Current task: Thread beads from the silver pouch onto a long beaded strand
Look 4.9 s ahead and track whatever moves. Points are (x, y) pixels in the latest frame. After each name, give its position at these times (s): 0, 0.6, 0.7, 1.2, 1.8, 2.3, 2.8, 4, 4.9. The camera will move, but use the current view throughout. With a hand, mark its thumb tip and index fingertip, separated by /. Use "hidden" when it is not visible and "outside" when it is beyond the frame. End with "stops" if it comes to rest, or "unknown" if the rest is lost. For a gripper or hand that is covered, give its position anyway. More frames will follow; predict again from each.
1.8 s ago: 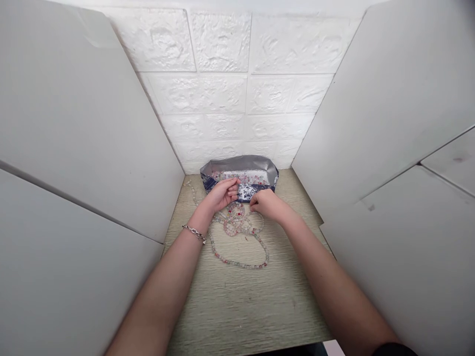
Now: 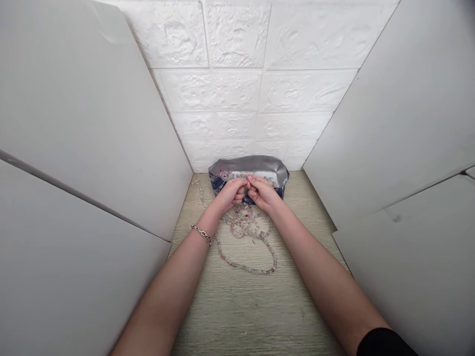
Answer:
right hand: (248, 178)/(248, 179) (248, 177)/(248, 178) (248, 177)/(248, 178) (247, 177)/(248, 180) (248, 177)/(248, 180) (249, 177)/(248, 178) (248, 178)/(248, 180) (251, 161)/(253, 164) (264, 152)/(262, 151)

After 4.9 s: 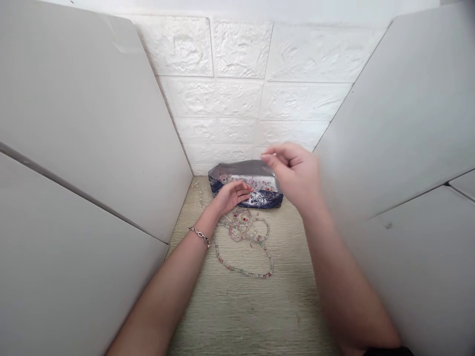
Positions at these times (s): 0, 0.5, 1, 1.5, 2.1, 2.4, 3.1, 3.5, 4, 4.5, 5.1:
right hand: (264, 158)/(262, 157) (246, 181)/(245, 182) (251, 185)/(251, 179) (254, 179)/(255, 184) (254, 177)/(251, 182) (252, 179)/(250, 181) stops

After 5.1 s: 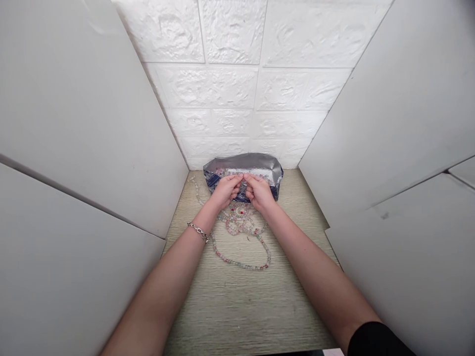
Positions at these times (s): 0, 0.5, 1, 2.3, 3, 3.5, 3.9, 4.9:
right hand: (245, 175)/(244, 176) (247, 173)/(247, 175) (252, 178)/(254, 175) (251, 171)/(248, 175) (247, 173)/(245, 177) (245, 172)/(245, 178) (243, 174)/(242, 176) (243, 176)/(240, 180)

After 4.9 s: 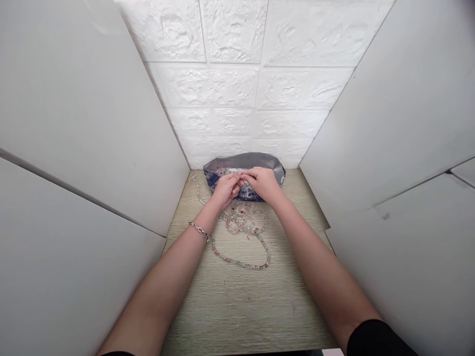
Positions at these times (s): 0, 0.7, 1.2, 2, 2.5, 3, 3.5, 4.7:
right hand: (243, 176)/(240, 179) (245, 175)/(243, 181) (249, 173)/(244, 175) (250, 171)/(248, 175) (246, 170)/(244, 174) (270, 137)/(266, 145) (287, 123)/(281, 135) (248, 171)/(246, 174)

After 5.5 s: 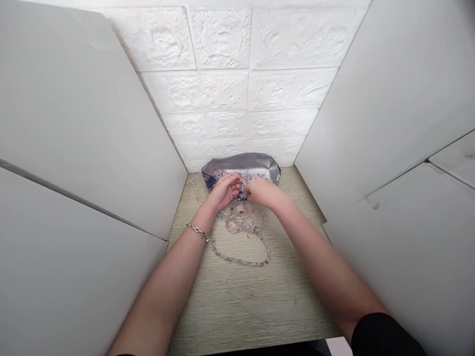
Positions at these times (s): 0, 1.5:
right hand: (251, 195)/(248, 199) (248, 172)/(250, 175)

